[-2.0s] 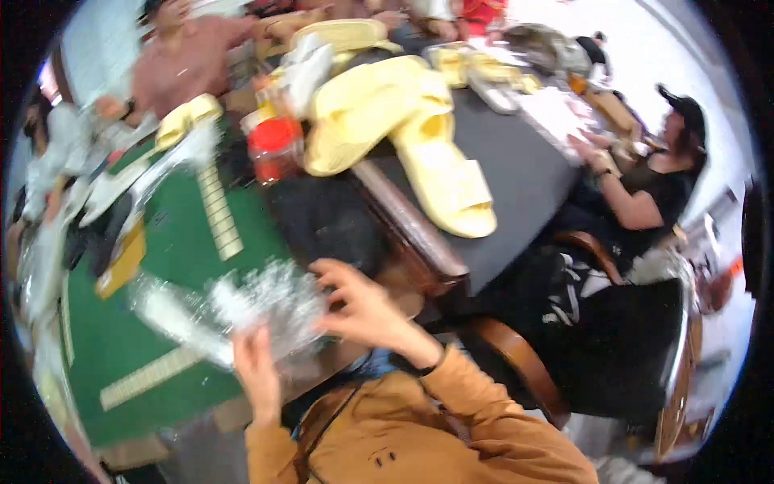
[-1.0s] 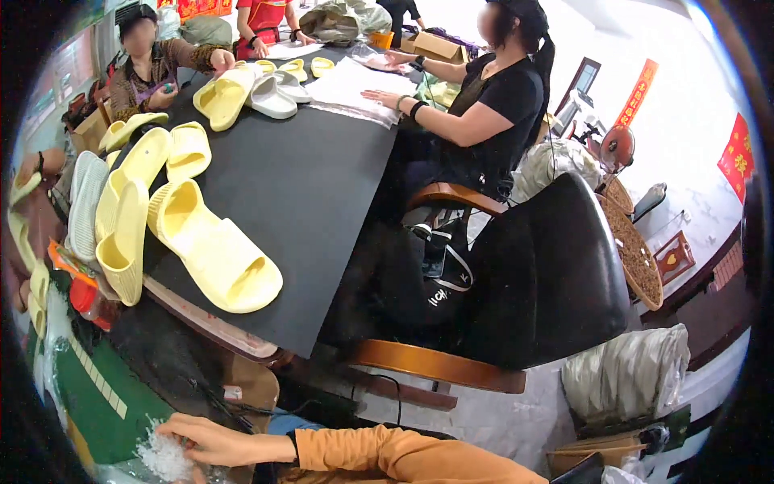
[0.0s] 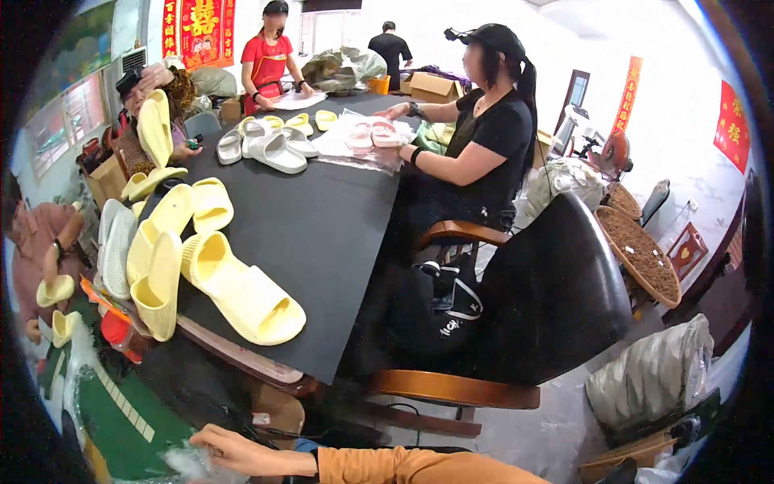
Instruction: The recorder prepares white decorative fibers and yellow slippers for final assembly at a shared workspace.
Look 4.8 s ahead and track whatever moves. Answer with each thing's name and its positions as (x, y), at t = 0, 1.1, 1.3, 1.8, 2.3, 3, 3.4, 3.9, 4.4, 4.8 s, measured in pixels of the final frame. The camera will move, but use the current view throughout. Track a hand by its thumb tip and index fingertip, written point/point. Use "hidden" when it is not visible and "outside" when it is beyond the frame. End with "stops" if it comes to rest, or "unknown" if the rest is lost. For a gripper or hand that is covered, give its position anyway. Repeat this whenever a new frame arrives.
clear bag of white plastic fasteners: (181, 466) outside outside (174, 483) outside outside (188, 481) outside outside outside
left hand: outside/(195, 480) outside outside outside outside/(182, 471) outside/(168, 478) outside/(189, 471) outside outside outside
right hand: (215, 459)/(195, 442) (223, 460)/(204, 441) (216, 466)/(196, 434) (218, 464)/(213, 455) (231, 430)/(216, 414) (224, 455)/(192, 441) (272, 443)/(265, 438) (236, 455)/(225, 455) (236, 466)/(212, 458) (225, 474)/(222, 468)

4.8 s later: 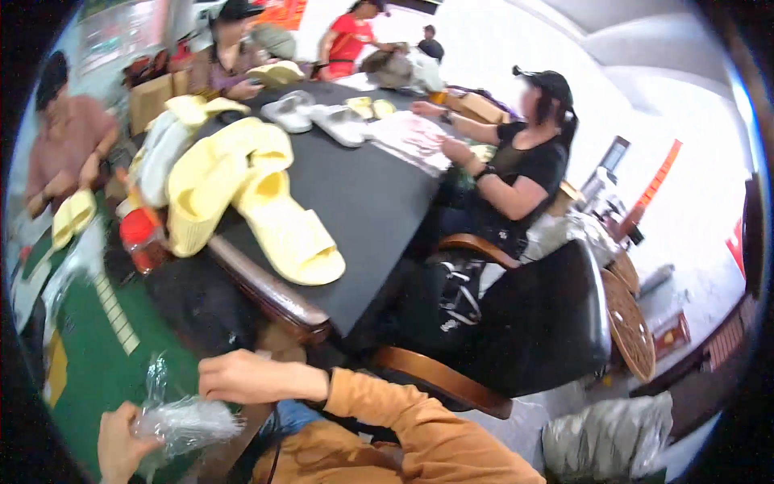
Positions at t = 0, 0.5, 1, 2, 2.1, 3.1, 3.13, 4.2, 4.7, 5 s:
clear bag of white plastic fasteners: (167, 421) (160, 394) (157, 400) (79, 323) (83, 312) stops
yellow slipper, first pair, right foot: (296, 237) (296, 237) (296, 237) (296, 237) (302, 233) (197, 348) (188, 354) (200, 410) (192, 397) (180, 396)
yellow slipper, first pair, left foot: (262, 196) (262, 196) (262, 196) (262, 196) (274, 191) (177, 355) (168, 360) (117, 396) stops
left hand: (159, 450)/(142, 426) (154, 402)/(141, 362) (166, 388)/(154, 359) (58, 324)/(48, 290) (76, 335)/(67, 307) (181, 397)/(145, 364) (180, 396)/(141, 366) (130, 431)/(133, 415) unknown
right hand: (215, 399)/(214, 392) (218, 359)/(202, 348) (218, 347)/(219, 344) (301, 241)/(296, 225) (310, 247)/(304, 218) (209, 437)/(208, 414) (210, 444)/(206, 423) (204, 461)/(162, 430) (209, 450)/(172, 447) (185, 426)/(168, 423)

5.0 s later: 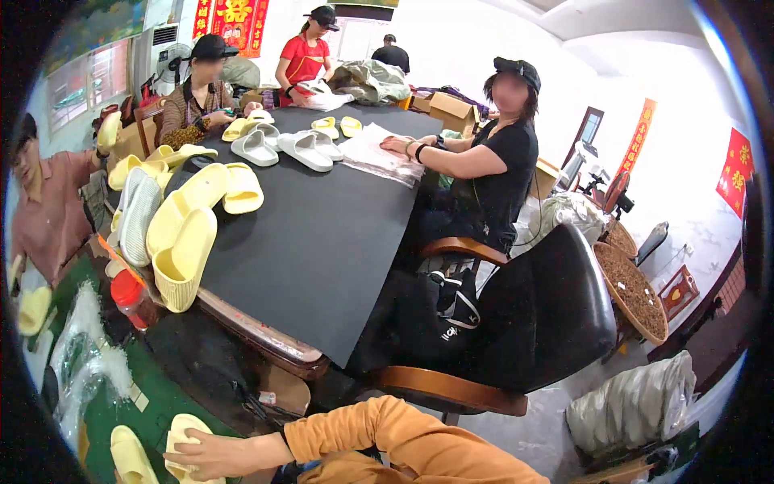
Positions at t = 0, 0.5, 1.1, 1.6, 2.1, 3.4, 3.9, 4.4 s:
clear bag of white plastic fasteners: (85, 385) (85, 385) (85, 385) (86, 395) (93, 405) (88, 400) stops
yellow slipper, first pair, left foot: (132, 457) (152, 466) (183, 480) (171, 473) stops
thin clear plastic loop fastener: hidden hidden hidden hidden (150, 343) (253, 426) hidden hidden
left hand: outside/(120, 472) outside outside/(167, 479) (99, 392)/(86, 370) (99, 387)/(96, 380) (192, 480)/(189, 475) outside outside
right hand: (205, 478)/(189, 477) (216, 460)/(171, 435) (210, 418)/(176, 403) (145, 343)/(148, 339) (186, 329)/(190, 329) (291, 410)/(283, 402) outside (196, 456)/(185, 444)

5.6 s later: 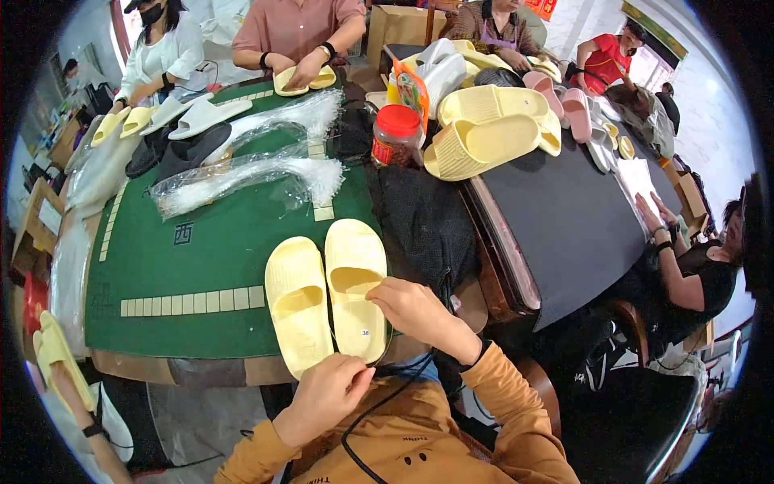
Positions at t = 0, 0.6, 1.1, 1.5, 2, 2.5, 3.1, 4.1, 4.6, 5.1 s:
thin clear plastic loop fastener: (366, 329) hidden hidden hidden (332, 289) (352, 263) hidden hidden (320, 219) (318, 214)
left hand: (368, 373)/(359, 374) (308, 319)/(303, 304) (319, 301)/(299, 284) (319, 297)/(305, 288) (340, 300)/(316, 290) (338, 291)/(318, 298) (337, 316)/(332, 311) (286, 249)/(290, 237) (312, 230)/(318, 224) (308, 222)/(314, 217)
right hand: (381, 302)/(372, 295) (351, 304)/(340, 284) (332, 306)/(327, 291) (331, 303)/(331, 285) (353, 307)/(350, 272) (386, 261)/(378, 241) (323, 228)/(329, 229) (330, 224)/(334, 223) (327, 225)/(329, 225) (335, 216)/(328, 213)

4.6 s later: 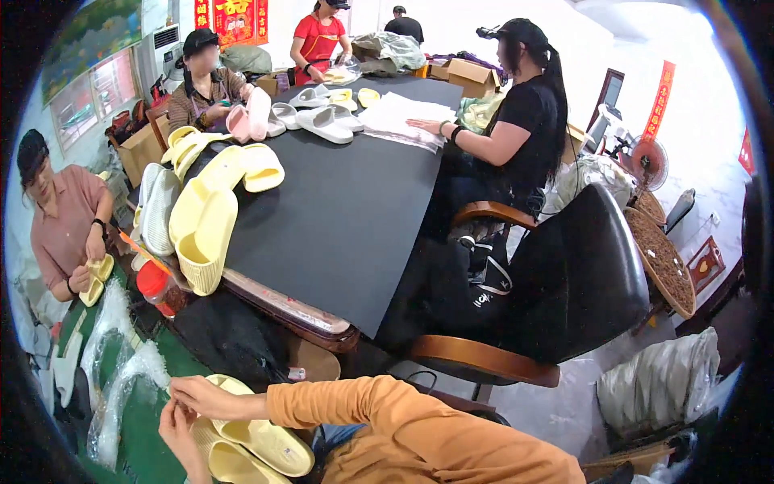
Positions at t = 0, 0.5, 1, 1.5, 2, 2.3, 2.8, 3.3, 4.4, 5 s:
yellow slipper, first pair, right foot: (258, 430) (258, 430) (258, 430) (258, 430) (258, 430) (258, 430) (258, 430) (246, 430) outside hidden
yellow slipper, second pair, right foot: (207, 241) (207, 241) (207, 241) (207, 241) (207, 241) (207, 241) (207, 241) (207, 241) (207, 241) (231, 243)
yellow slipper, second pair, left foot: (208, 184) (208, 184) (208, 184) (208, 184) (208, 184) (208, 184) (208, 184) (208, 184) (208, 184) (211, 209)
thin clear plastic loop fastener: (173, 397) (167, 396) (182, 390) (189, 396) (189, 396) (190, 398) (189, 402) hidden hidden hidden
left hand: (178, 407)/(178, 399) (169, 405)/(169, 398) (186, 402)/(186, 398) (189, 404)/(190, 400) (189, 403)/(189, 399) (191, 405)/(191, 401) (190, 408)/(191, 406) (202, 433)/(184, 414) outside outside
right hand: (177, 399)/(179, 397) (173, 389)/(169, 391) (186, 383)/(182, 381) (191, 394)/(188, 391) (190, 393)/(186, 390) (191, 396)/(187, 392) (193, 402)/(191, 397) (210, 445)/(186, 440) (186, 375)/(182, 367) (222, 201)/(216, 201)

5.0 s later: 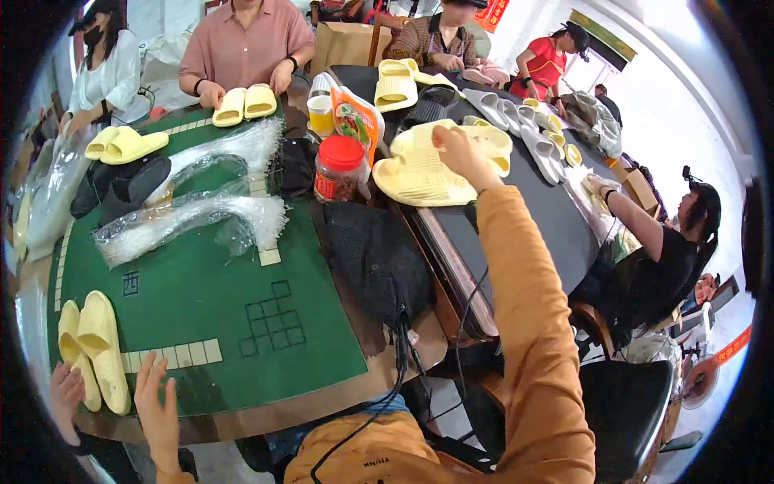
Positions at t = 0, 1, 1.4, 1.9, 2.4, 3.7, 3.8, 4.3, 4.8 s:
yellow slipper, second pair, right foot: (426, 181) (282, 331) (287, 368) (316, 366) stops
yellow slipper, second pair, left foot: (433, 142) (275, 394) (235, 389) (257, 370) stops
thin clear plastic loop fastener: hidden hidden hidden hidden (291, 238) (335, 453) (320, 462) (296, 389) (291, 365)
left hand: (162, 383)/(157, 362) (276, 408)/(225, 363) (231, 373)/(226, 317) (270, 352)/(277, 310) (243, 231)/(240, 202) (314, 450)/(305, 438) (296, 467)/(282, 461) (300, 420)/(264, 377) (306, 384)/(270, 348)
right hand: (445, 144)/(440, 139) (308, 308)/(287, 278) (320, 337)/(323, 334) (235, 260)/(235, 259) (313, 243)/(315, 238) (493, 365)/(508, 354) (376, 380)/(376, 374) (318, 377)/(312, 360) (308, 371)/(310, 366)

